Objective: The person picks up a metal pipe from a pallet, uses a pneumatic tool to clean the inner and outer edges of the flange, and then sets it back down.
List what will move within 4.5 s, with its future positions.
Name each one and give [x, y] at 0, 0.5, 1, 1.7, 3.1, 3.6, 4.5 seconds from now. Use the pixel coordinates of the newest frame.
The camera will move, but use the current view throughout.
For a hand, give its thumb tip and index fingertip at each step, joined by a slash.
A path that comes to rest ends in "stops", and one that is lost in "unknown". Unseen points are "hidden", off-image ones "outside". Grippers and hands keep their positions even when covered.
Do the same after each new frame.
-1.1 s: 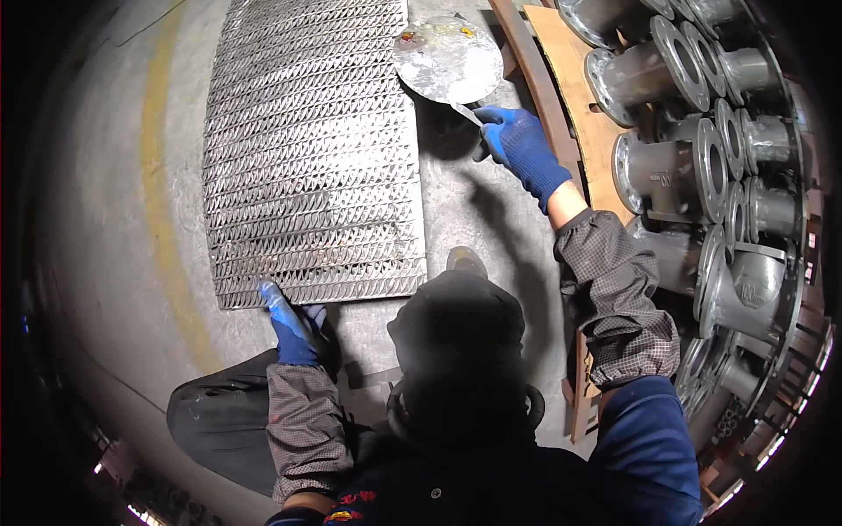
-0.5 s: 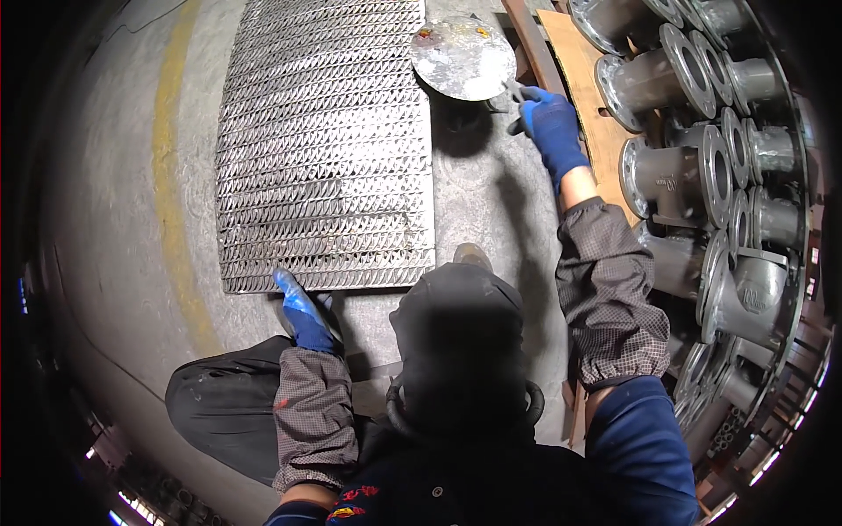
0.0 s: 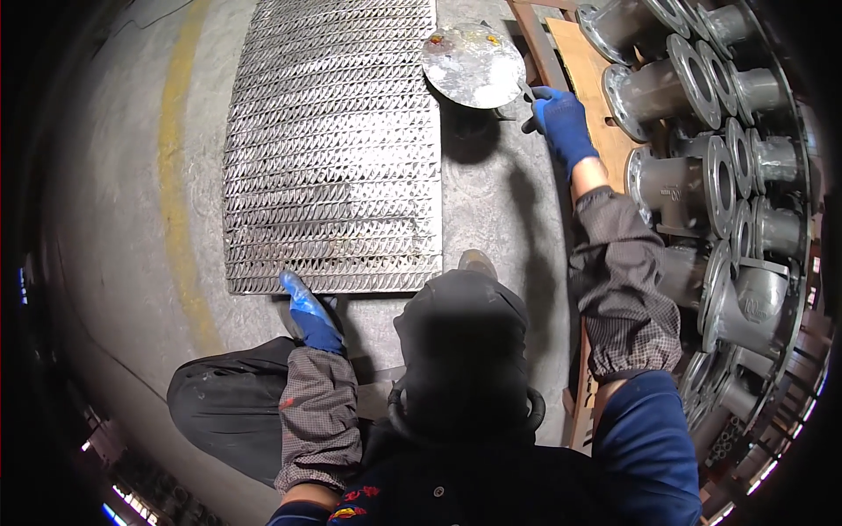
thin metal scraper: [528, 93] [497, 101] [503, 119] [492, 95] hidden [754, 445] [508, 241]
pneumatic pencil grinder with hose: hidden hidden hidden hidden [413, 334] [462, 492] [487, 202]
left hand: [282, 274]/[301, 270] [278, 275]/[299, 275] [280, 275]/[303, 277] [280, 273]/[305, 269] [476, 402]/[490, 364] [264, 450]/[408, 281] [513, 215]/[523, 227]
right hand: [524, 101]/[516, 93] [521, 114]/[509, 105] [516, 131]/[509, 119] [504, 107]/[498, 104] [509, 294]/[491, 279] [555, 518]/[531, 427] [507, 270]/[502, 279]

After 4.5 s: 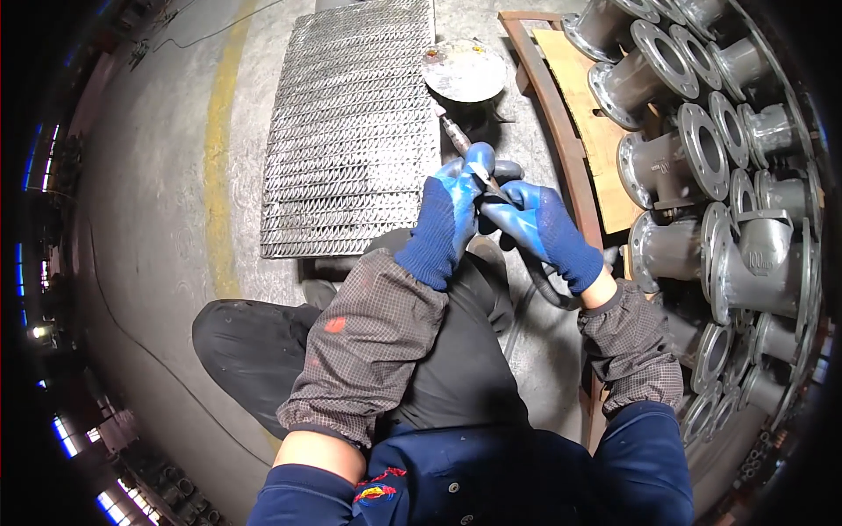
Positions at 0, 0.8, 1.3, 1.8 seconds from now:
thin metal scraper: [488, 181] [504, 153] [510, 156] hidden
pneumatic pencil grinder with hose: [470, 153] [494, 122] [501, 126] [520, 118]
left hand: [486, 156]/[501, 171] [499, 166]/[497, 168] stops
right hand: [489, 205]/[490, 220] [510, 124]/[502, 116] [507, 135]/[501, 123] [518, 123]/[513, 115]

